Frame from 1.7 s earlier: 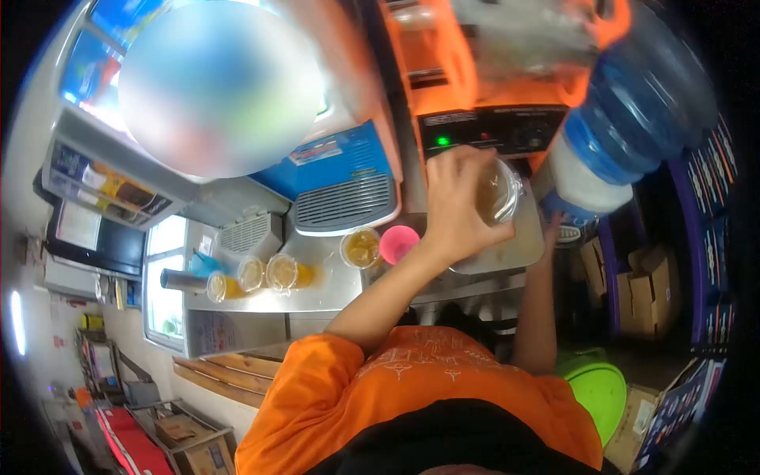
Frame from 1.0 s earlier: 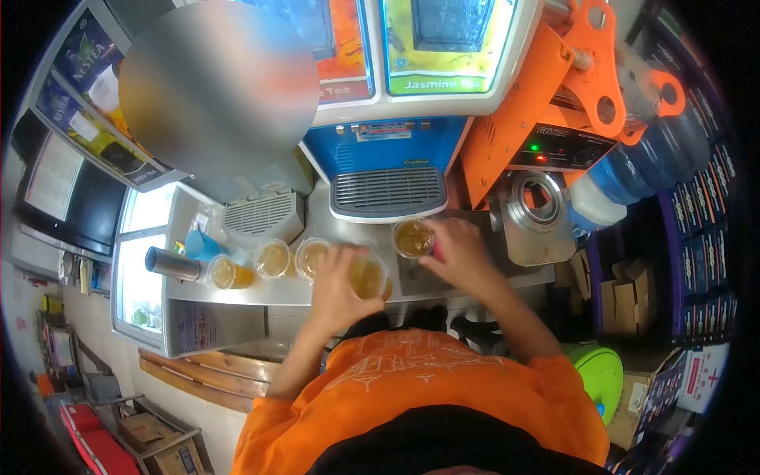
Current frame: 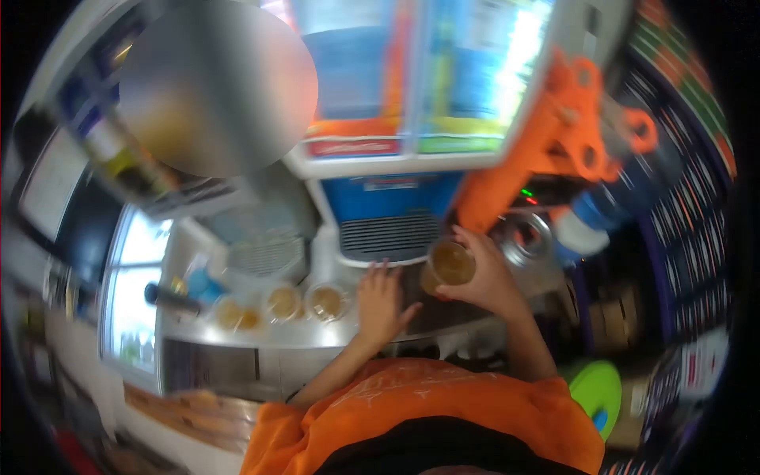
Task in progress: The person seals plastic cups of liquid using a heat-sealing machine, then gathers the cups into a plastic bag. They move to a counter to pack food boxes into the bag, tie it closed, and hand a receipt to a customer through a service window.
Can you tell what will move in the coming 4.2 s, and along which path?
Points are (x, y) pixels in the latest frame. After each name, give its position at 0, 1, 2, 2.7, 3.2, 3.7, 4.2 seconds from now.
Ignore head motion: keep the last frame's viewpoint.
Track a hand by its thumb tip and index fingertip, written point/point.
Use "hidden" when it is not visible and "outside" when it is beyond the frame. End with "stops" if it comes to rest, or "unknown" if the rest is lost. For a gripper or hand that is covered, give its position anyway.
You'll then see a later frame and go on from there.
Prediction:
clear plastic cup of tea: (449, 265) (543, 230) (541, 235) hidden hidden hidden hidden
sealer's sliding metal cup tray: (528, 247) (528, 247) (528, 247) (534, 234) (511, 216) (524, 222) (534, 222)
roll of clear sealing film on orange spool: (612, 119) (612, 119) (612, 119) (599, 138) (563, 105) (548, 91) (588, 126)
left hand: (417, 306)/(400, 271) (522, 292)/(517, 290) (544, 294)/(546, 264) (594, 159)/(638, 138) (604, 129)/(593, 87) (602, 108)/(592, 66) (594, 156)/(630, 124)
right hand: (447, 286)/(465, 230) (528, 245)/(552, 218) (562, 266)/(574, 251) (532, 261)/(525, 249) (509, 221)/(507, 217) (528, 228)/(522, 223) (539, 218)/(538, 205)

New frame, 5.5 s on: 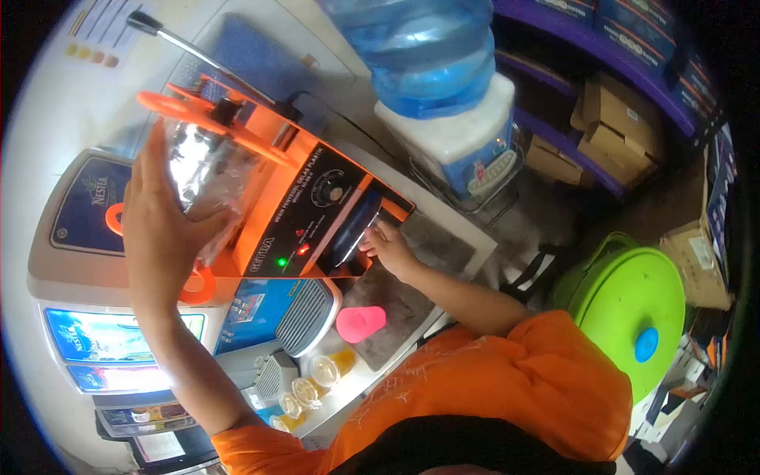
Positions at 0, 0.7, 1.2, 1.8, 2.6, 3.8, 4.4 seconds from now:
sealer's metal lever with black grip: (160, 32) (160, 32) (160, 32) (151, 25) (307, 188) (112, 245) (37, 190)
roll of clear sealing film on orange spool: (204, 178) (221, 156) (249, 149) (251, 137) (254, 90) (250, 105) (232, 121)
left hand: (214, 208)/(168, 122) (206, 205)/(158, 125) (211, 214)/(142, 142) (185, 182)/(146, 139) (209, 165)/(156, 144) (172, 180)/(126, 162) (206, 251)/(91, 228)
right hand: (365, 227)/(363, 232) (367, 223)/(364, 221) (223, 32)/(223, 23) unknown

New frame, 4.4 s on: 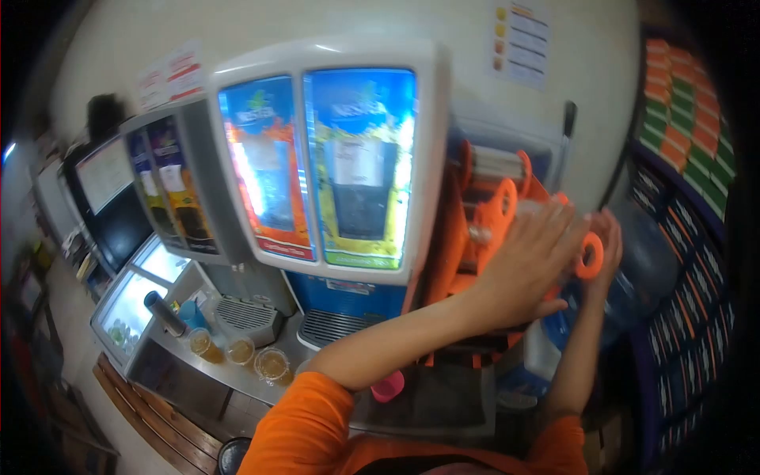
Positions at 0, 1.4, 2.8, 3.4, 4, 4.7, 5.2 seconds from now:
roll of clear sealing film on orange spool: (540, 237) (521, 241) (521, 241) (521, 241) (521, 241) (543, 255) (539, 241)
left hand: (558, 300)/(583, 229) (453, 378)/(450, 372) (442, 341)/(439, 342) (439, 339)/(436, 341) (433, 358)/(429, 346) (560, 256)/(595, 202) (525, 181)/(537, 143)
right hand: (615, 226)/(598, 216) (484, 377)/(490, 365) (504, 392)/(510, 385) (446, 378)/(456, 351) (489, 368)/(491, 360) (536, 381)/(534, 374) (521, 384)/(510, 377)

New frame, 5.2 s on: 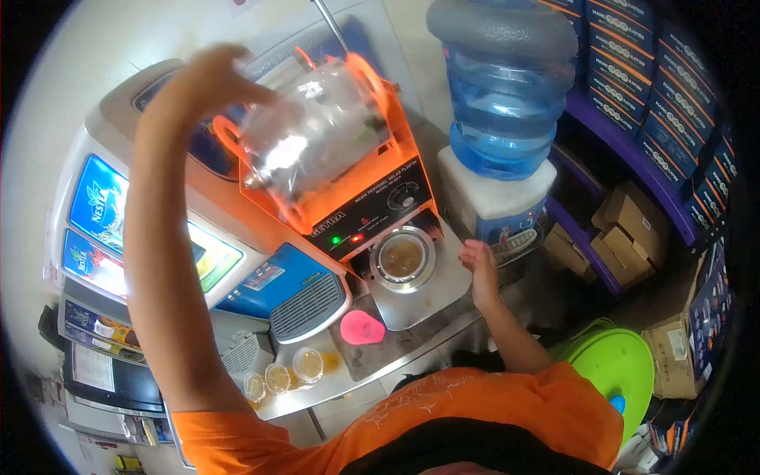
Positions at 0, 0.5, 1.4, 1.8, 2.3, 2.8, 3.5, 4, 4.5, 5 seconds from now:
clear plastic cup of tea: (401, 256) (402, 256) (368, 299) (259, 403) (225, 439) (266, 412) (383, 245) (376, 251) (389, 261) (424, 261)
left hand: (252, 94)/(242, 50) (417, 294)/(396, 257) (334, 310)/(324, 284) (257, 411)/(239, 383) (262, 447)/(197, 438) (324, 422)/(234, 413) (361, 317)/(331, 293) (385, 323)/(402, 316) (366, 329)/(355, 312) (339, 208)/(333, 152)
right hand: (481, 245)/(466, 243) (454, 240)/(427, 245) (523, 221)/(500, 217) (378, 332)/(373, 320) (254, 449)/(220, 422) (306, 425)/(261, 377) (391, 266)/(395, 214) (386, 272)/(394, 229) (396, 284)/(400, 244) (434, 322)/(427, 327)

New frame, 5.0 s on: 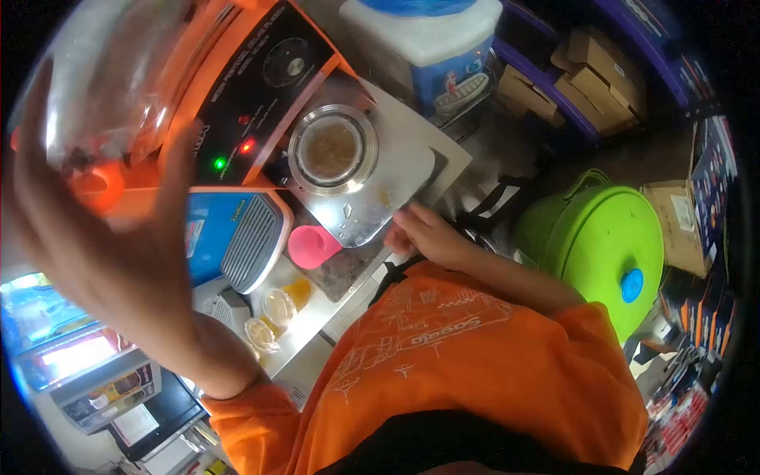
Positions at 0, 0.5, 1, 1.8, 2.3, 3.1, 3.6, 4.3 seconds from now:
sealer's sliding metal cup tray: (354, 166) (308, 131) (310, 131) (312, 135) (306, 132) stops
roll of clear sealing film on orange spool: (107, 77) (127, 35) (127, 33) (126, 30) hidden (73, 64) (68, 67) (64, 82)
right hand: (396, 215)/(389, 222) (313, 133)/(313, 149) (311, 130)/(311, 146) (315, 133)/(317, 148) outside unknown

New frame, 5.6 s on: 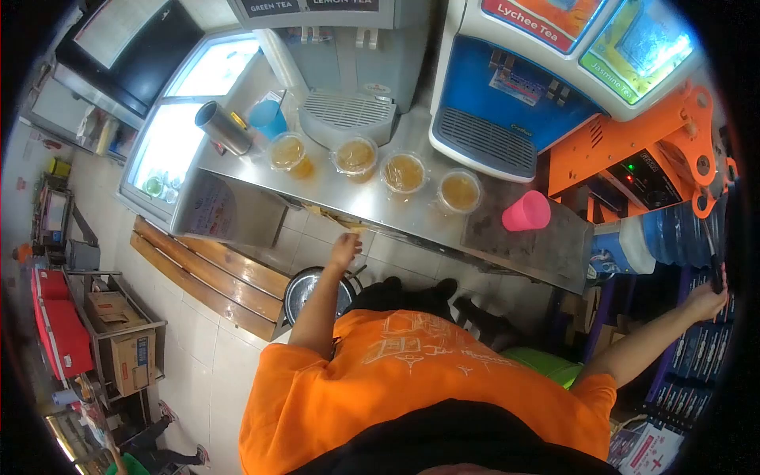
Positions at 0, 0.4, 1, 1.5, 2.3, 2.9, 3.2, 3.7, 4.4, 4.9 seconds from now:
sealer's sliding metal cup tray: (606, 197) (606, 197) (606, 197) (606, 197) (606, 197) (606, 197) (613, 217) (623, 227) (597, 233) (587, 237)
left hand: (357, 233)/(358, 238) (374, 274)/(357, 272) (418, 270)/(404, 270) (438, 273)/(421, 275) (608, 218)/(598, 177) (603, 214)/(601, 202) (598, 244)/(598, 238) (625, 196)/(624, 197) (622, 197)/(626, 185) (608, 227)/(615, 202)
right hand: (721, 274)/(724, 271) (723, 291)/(725, 273) (715, 312)/(716, 296) unknown

